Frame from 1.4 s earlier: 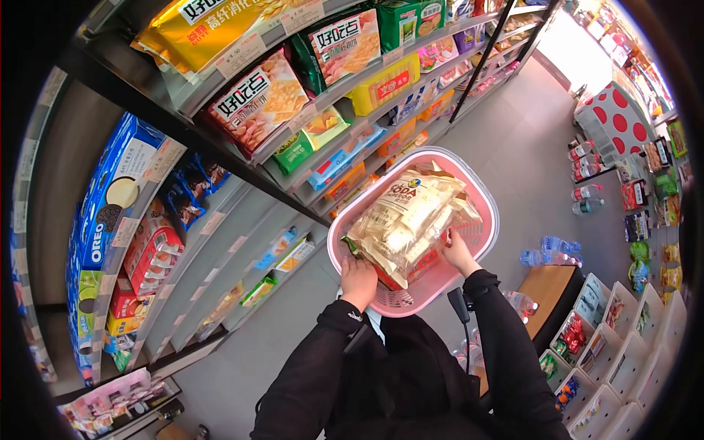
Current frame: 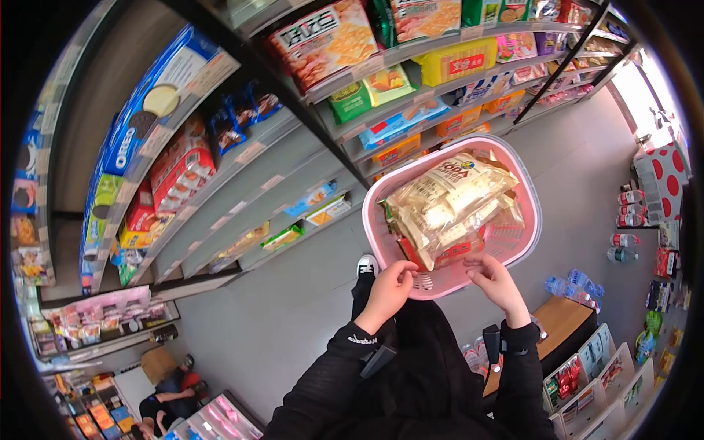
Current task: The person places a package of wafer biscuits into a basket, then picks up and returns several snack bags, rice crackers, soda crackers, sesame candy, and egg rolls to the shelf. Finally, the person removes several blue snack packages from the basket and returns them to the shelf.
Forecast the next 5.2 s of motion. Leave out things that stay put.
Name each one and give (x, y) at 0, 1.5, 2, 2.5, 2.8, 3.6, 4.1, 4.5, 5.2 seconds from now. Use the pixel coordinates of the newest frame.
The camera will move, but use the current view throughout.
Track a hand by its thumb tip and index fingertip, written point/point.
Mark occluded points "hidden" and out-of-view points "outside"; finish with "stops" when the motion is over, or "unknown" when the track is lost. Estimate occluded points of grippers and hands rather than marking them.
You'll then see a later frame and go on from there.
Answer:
cream soda cracker bag: (445, 202) (445, 202) (446, 204) (475, 229) (454, 279) (254, 342) (205, 333) (186, 290) (168, 274)
left hand: (410, 273)/(414, 268) (396, 296)/(401, 289) (399, 296)/(403, 288) (388, 277)/(392, 266) (421, 312)/(424, 274) (249, 363)/(249, 341) (209, 351)/(211, 337) (183, 307)/(187, 298) (158, 277)/(167, 271)
right hand: (471, 274)/(468, 260) (444, 230)/(438, 232) (438, 208)/(442, 202) (499, 265)/(489, 234) (496, 326)/(480, 279) (276, 365)/(282, 330) (211, 346)/(222, 322) (200, 298)/(205, 278) (172, 270)/(181, 263)

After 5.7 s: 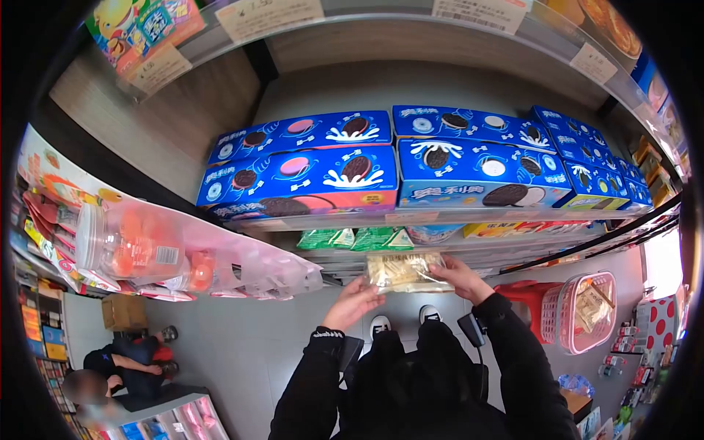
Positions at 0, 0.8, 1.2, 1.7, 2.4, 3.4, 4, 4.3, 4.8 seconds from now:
soda cracker bag with brown trim: (591, 307) (591, 307) (591, 307) (591, 307) (582, 306) (570, 316) (435, 280) (412, 266) hidden
left hand: (376, 289)/(378, 279) (342, 278)/(326, 265) (355, 287)/(338, 267) (432, 312)/(434, 303) (567, 342)/(566, 339) (576, 331)/(574, 324) (432, 294)/(427, 275) (401, 267)/(395, 256) (398, 285)/(381, 262)
right hand: (432, 268)/(427, 260) (378, 252)/(377, 244) (370, 256)/(369, 247) (479, 316)/(477, 303) (592, 323)/(588, 332) (607, 350)/(605, 350) (482, 300)/(483, 303) (457, 265)/(459, 269) (449, 251)/(453, 242)

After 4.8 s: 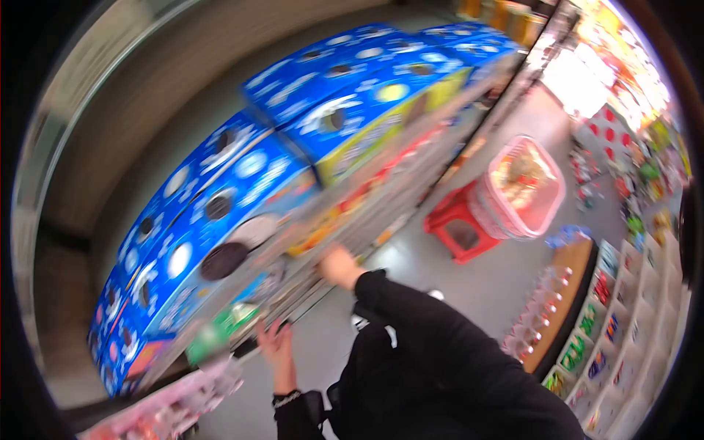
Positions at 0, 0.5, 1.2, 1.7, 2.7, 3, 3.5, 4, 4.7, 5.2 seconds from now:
soda cracker bag with pale edges: (530, 165) (530, 165) (529, 166) (536, 157) (519, 189) (482, 234) (405, 266) (371, 248) (369, 230) (356, 230)
left hand: (287, 332)/(263, 320) (376, 286)/(376, 279) (498, 210)/(496, 207) (505, 201)/(503, 199) (494, 191)/(494, 192) (455, 239)/(458, 235) (376, 278)/(379, 265) (347, 278)/(345, 267) (341, 267)/(337, 259) (344, 267)/(322, 257)
right hand: (314, 264)/(313, 252) (475, 227)/(472, 223) (546, 171)/(548, 164) (556, 156)/(555, 157) (572, 210)/(567, 198) (530, 226)/(517, 217) (444, 264)/(427, 252) (387, 217)/(385, 210) (398, 207)/(389, 197) (380, 200)/(371, 193)

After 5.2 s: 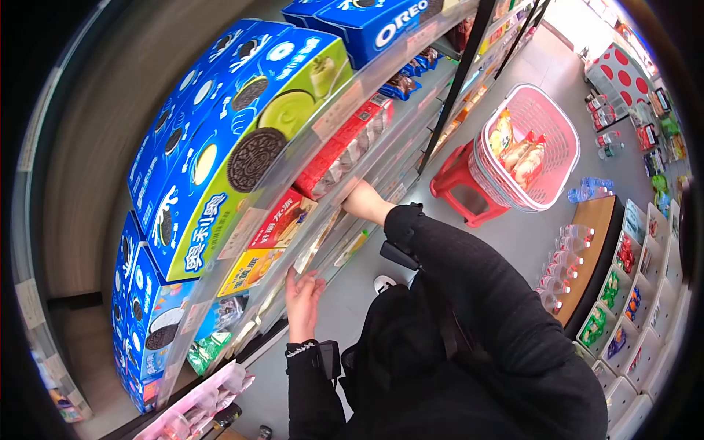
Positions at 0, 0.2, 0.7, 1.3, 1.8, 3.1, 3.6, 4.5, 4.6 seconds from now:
soda cracker bag with pale edges: (318, 239) (317, 237) (313, 238) (325, 215) stops
red rice cracker bag: (529, 161) (529, 161) (529, 161) (529, 161) (529, 161) (529, 161) (529, 161) (548, 165) (552, 160)
left hand: (310, 279)/(293, 267) (310, 273)/(293, 261) (307, 271)/(291, 257) (327, 294)/(324, 282) (445, 258)/(447, 254) (485, 156)/(486, 155) (509, 145)/(510, 142) (544, 184)/(537, 172) (548, 180)/(541, 168)
right hand: (341, 200)/(331, 193) (343, 196)/(335, 190) (340, 196)/(334, 188) (387, 209)/(377, 201) (484, 239)/(481, 230) (524, 172)/(520, 165) (540, 168)/(534, 162) (563, 154)/(554, 146) (568, 149)/(559, 140)

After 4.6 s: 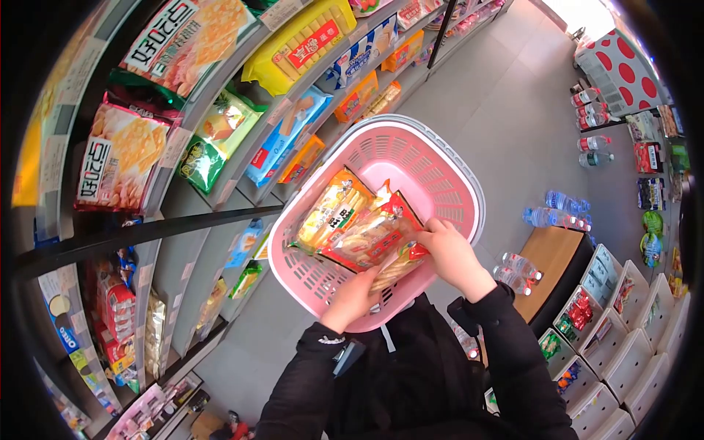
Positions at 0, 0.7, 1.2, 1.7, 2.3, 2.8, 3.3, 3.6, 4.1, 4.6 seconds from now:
red rice cracker bag: (400, 262) (251, 344) (226, 326) (220, 262) (214, 238) stops
red rice cracker bag: (371, 232) (371, 232) (371, 232) (371, 232) (371, 232) (371, 232) (371, 232) (375, 238) (301, 269) (226, 323)
left hand: (378, 295)/(378, 272) (238, 373)/(242, 351) (226, 350)/(225, 335) (210, 274)/(210, 264) (211, 255)/(209, 249) (217, 252)/(214, 244) (244, 294)/(243, 286) (268, 299)/(270, 289) (273, 321)/(259, 287) (225, 374)/(223, 356)
right hand: (431, 251)/(418, 233) (275, 375)/(271, 344) (236, 337)/(239, 322) (243, 267)/(245, 265) (228, 235)/(232, 226) (231, 291)/(229, 284) (334, 251)/(329, 243) (342, 260)/(338, 253) (261, 316)/(252, 302) (209, 370)/(194, 356)

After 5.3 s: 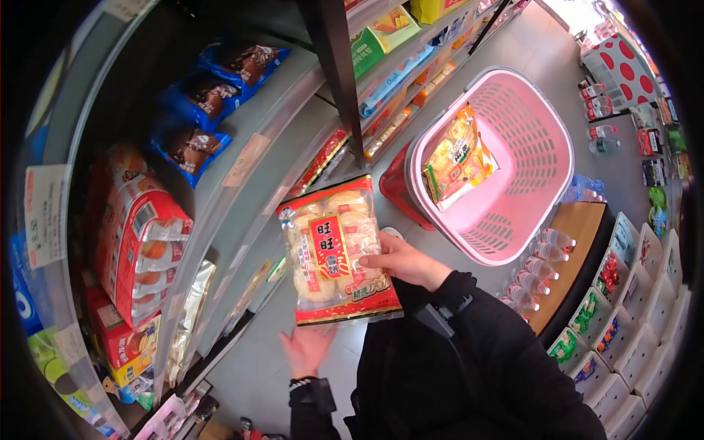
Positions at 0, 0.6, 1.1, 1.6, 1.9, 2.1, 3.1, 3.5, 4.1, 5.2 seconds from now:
red rice cracker bag: (337, 251) (314, 215) (306, 177) (315, 173) (322, 171) stops
yellow rice cracker bag with green trim: (453, 156) (453, 156) (453, 156) (453, 156) (453, 156) (453, 149) (446, 229) (362, 295) (351, 304) (315, 281)
left hand: (283, 330)/(311, 303) (282, 231)/(284, 222) (263, 198)/(266, 192) (272, 195)/(267, 189) (318, 254)/(317, 244) (347, 254)/(348, 245) (399, 303)/(382, 248) (355, 334)/(349, 313) (266, 316)/(293, 291) (304, 328)/(301, 311)
right hand: (362, 262)/(354, 244) (358, 214)/(346, 217) (329, 165)/(324, 165) (326, 188)/(332, 174) (431, 192)/(427, 185) (444, 173)/(433, 154) (529, 192)/(509, 178) (400, 296)/(392, 282) (400, 320)/(379, 303) (366, 274)/(348, 280)

